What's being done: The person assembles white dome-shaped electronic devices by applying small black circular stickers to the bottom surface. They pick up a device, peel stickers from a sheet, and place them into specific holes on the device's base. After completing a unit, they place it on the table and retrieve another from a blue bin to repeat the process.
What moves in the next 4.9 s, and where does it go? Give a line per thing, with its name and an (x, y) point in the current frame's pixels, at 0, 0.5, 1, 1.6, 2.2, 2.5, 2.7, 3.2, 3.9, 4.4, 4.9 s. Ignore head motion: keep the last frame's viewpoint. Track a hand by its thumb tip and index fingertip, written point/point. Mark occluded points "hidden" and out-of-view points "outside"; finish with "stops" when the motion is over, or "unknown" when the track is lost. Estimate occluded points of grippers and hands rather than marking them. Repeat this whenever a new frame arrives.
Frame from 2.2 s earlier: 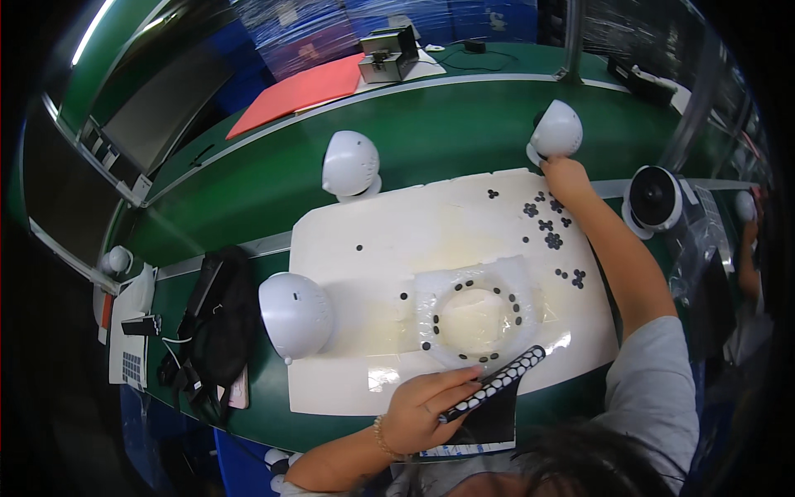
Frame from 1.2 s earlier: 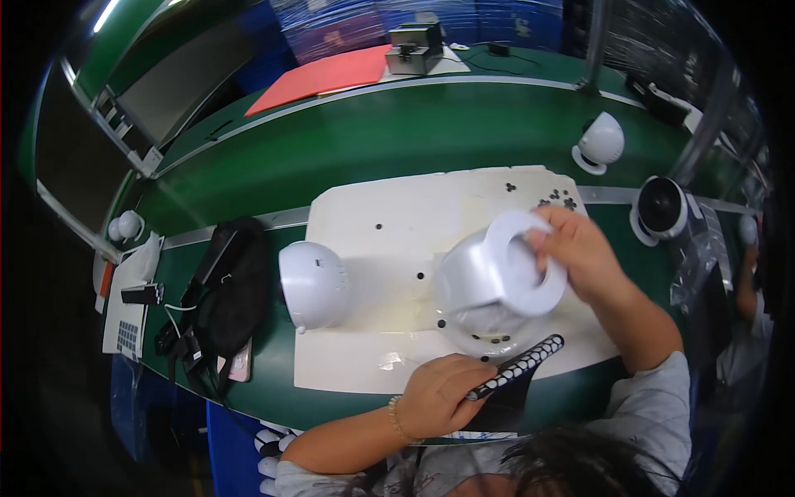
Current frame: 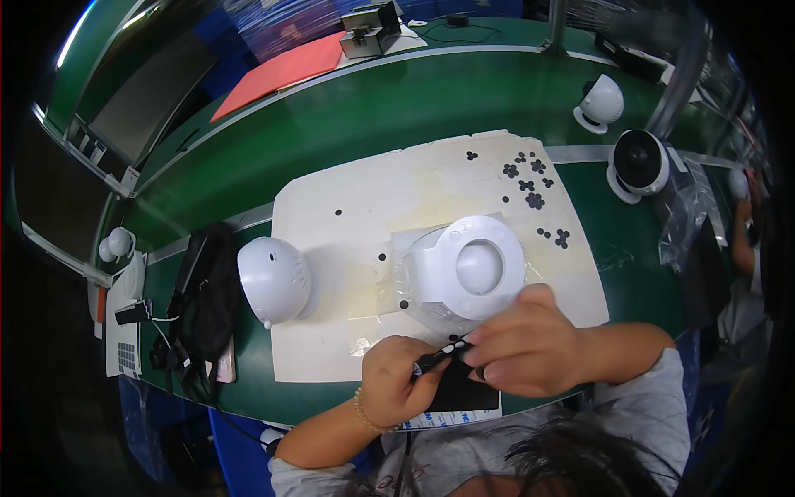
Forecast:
black dot sticker sheet: (457, 379) (473, 363) (481, 365) stops
left hand: (439, 364)/(434, 353) (447, 358)/(449, 339) (444, 370)/(446, 352) (448, 365)/(450, 347) (447, 364)/(452, 343) stops
right hand: (487, 375)/(467, 375) (501, 301)/(486, 277) (515, 248)/(504, 185) (492, 254)/(491, 187) (487, 283)/(475, 258) (487, 316)/(486, 308) (484, 317)/(485, 311) (495, 332)/(492, 308) (496, 340)/(498, 333) (518, 302)/(517, 297) (518, 302)/(517, 298)

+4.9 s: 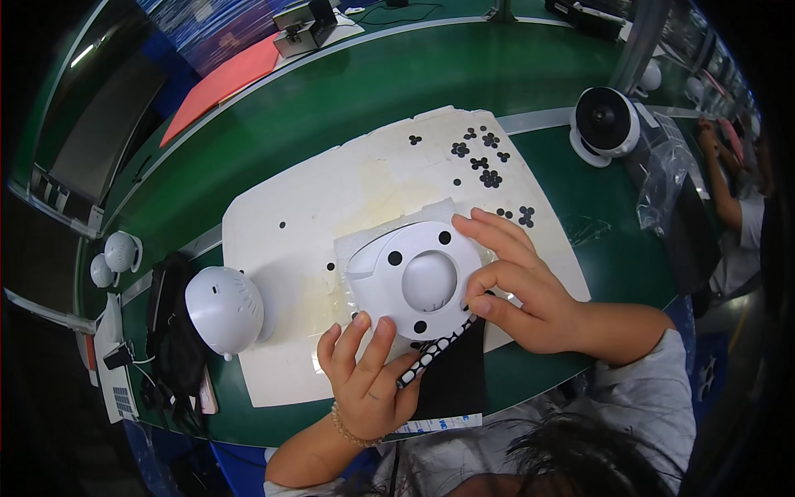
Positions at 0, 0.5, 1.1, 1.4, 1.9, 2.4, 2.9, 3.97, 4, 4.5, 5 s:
white dome-shaped device: (417, 278) (417, 278) (433, 49) (575, 48) stops
white dome-shaped device: (605, 124) (605, 124) (605, 124) (605, 124) (602, 111) (402, 286) (397, 280) (397, 280) (397, 280) (394, 297) (380, 306)
black dot sticker sheet: (448, 375) (448, 375) (448, 375) (448, 376) (444, 387) (429, 392) (419, 390) (399, 392) (405, 389) (419, 389) (408, 398)
right hand: (478, 305)/(477, 300) (483, 318)/(487, 284) (482, 103)/(476, 89) (485, 125)/(486, 115) (592, 164)/(600, 147) (406, 225)/(399, 229) (453, 368)/(439, 346) (447, 405)/(414, 424) (446, 401)/(413, 417) (434, 253)/(398, 189) (396, 294)/(355, 254)

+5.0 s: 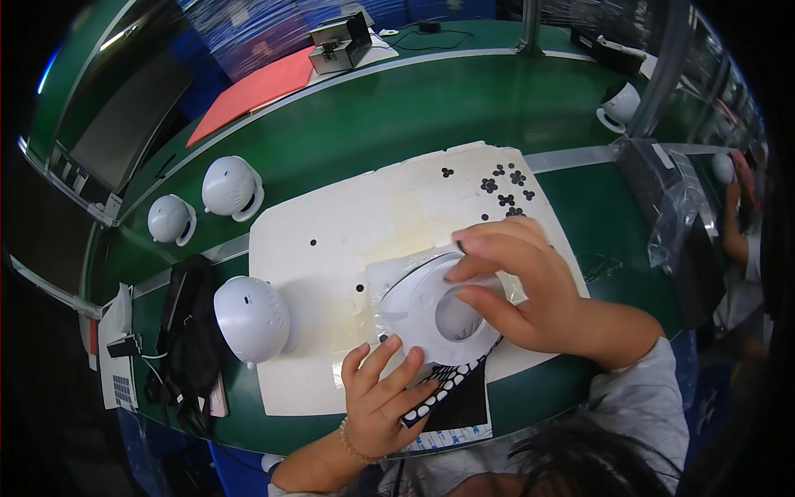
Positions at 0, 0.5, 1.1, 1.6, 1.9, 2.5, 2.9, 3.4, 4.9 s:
white dome-shaped device: (441, 311) (416, 327) (409, 329) (394, 334) (400, 328) (391, 342) (377, 350) (357, 357) (625, 142)
white dome-shaped device: (232, 188) (232, 188) (232, 188) (232, 188) (232, 188) (232, 188) (232, 188) (232, 188) (376, 335)
black dot sticker sheet: (455, 400) (438, 410) (429, 416) (421, 421) (421, 418) (421, 416) (413, 419) (403, 423) (395, 437)
left hand: (421, 400)/(429, 385) (414, 406)/(417, 394) (409, 402)/(411, 392) (406, 406)/(400, 397) (407, 403)/(402, 394) (400, 405)/(393, 398) (393, 409)/(382, 402) (381, 412)/(374, 402) (374, 431)/(378, 415)
right hand: (472, 293)/(455, 251) (430, 318)/(411, 279) (446, 373)/(445, 366) (435, 385)/(433, 369) (441, 404)/(435, 366) (467, 350)/(465, 340) (461, 357)/(455, 345) (456, 299)/(443, 295) (401, 305)/(403, 274)

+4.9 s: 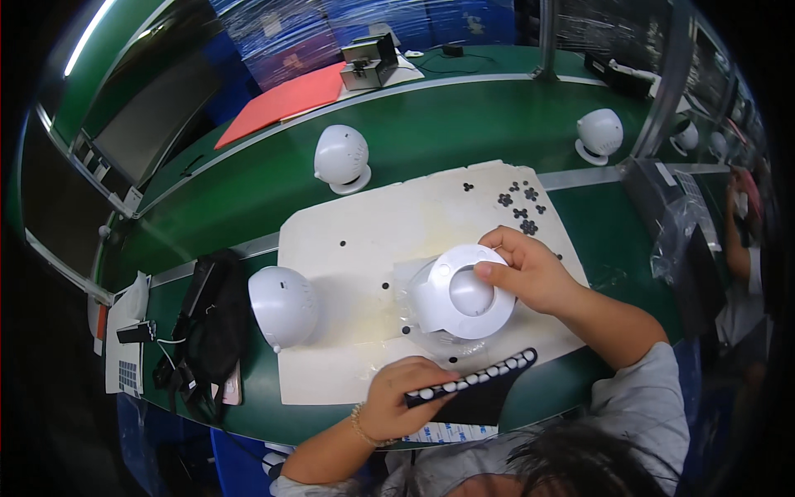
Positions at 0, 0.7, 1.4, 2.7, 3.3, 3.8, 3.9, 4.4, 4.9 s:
white dome-shaped device: (461, 293) (454, 295) (454, 295) (451, 295) (446, 294) (435, 296) (432, 296) (440, 296) (446, 295)
black dot sticker sheet: (468, 396) (452, 390) (448, 393) (456, 389) stops
left hand: (446, 396)/(456, 374) (423, 379)/(413, 367) (426, 379)/(417, 370) (421, 387)/(432, 371) (422, 384)/(432, 366) (423, 385)/(433, 364) (422, 384)/(433, 363) (424, 378)/(428, 365) (428, 378)/(432, 364)
right hand: (480, 269)/(475, 249) (504, 356)/(495, 353) (485, 383)/(464, 380) (488, 267)/(484, 193) (476, 279)/(468, 233) (448, 290)/(424, 253) (452, 300)/(431, 277) (465, 336)/(466, 333) (473, 359)/(472, 336)

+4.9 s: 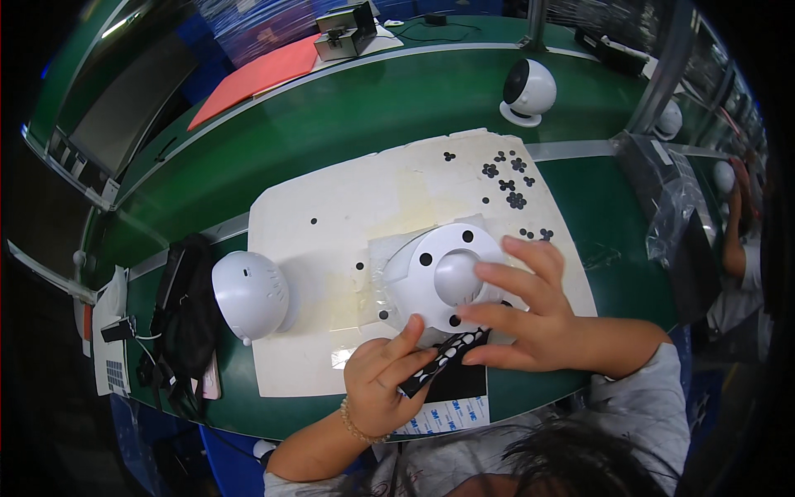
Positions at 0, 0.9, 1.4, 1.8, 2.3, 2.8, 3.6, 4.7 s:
white dome-shaped device: (443, 277) (444, 277) (443, 278) (459, 249) (496, 59) (625, 85) stops
white dome-shaped device: (528, 92) (528, 92) (528, 92) (528, 92) (528, 92) (599, 87) (442, 270) (442, 270)
black dot sticker sheet: (453, 379) (453, 374) (453, 373) (448, 374) (436, 378) (451, 358) (446, 388) (434, 383)
left hand: (425, 366)/(429, 353) (425, 368)/(425, 352) (423, 371)/(424, 353) (414, 375)/(416, 354) (378, 337)/(390, 363) (428, 363)/(416, 337) (425, 376)/(421, 352) (418, 379)/(426, 353)
right hand: (475, 348)/(475, 324) (502, 298)/(501, 291) (506, 305)/(503, 291) (496, 234)/(485, 239) (494, 122)/(491, 117) (577, 114)/(582, 105) (460, 369)/(450, 344) (470, 406)/(449, 416)

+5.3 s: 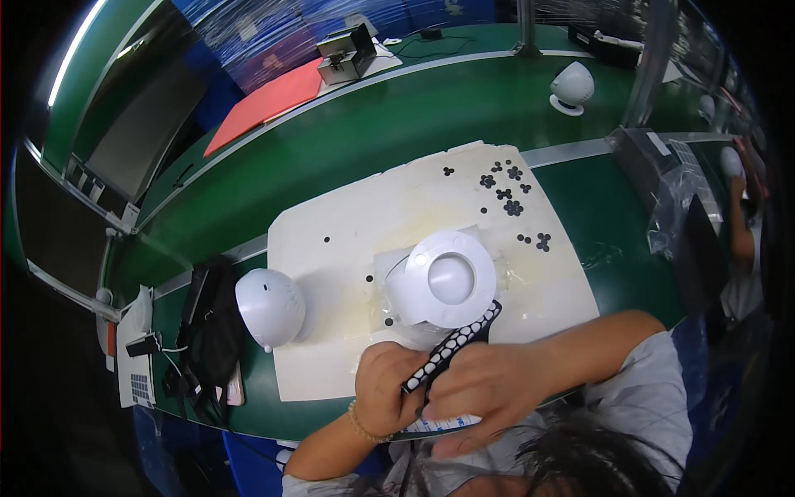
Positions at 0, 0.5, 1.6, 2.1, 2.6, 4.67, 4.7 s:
right hand: (448, 424)/(433, 413) (475, 254)/(455, 189) (447, 275)/(422, 223) (461, 295)/(440, 277) (464, 324)/(468, 319) (499, 309)/(498, 298) (500, 310)/(498, 299)

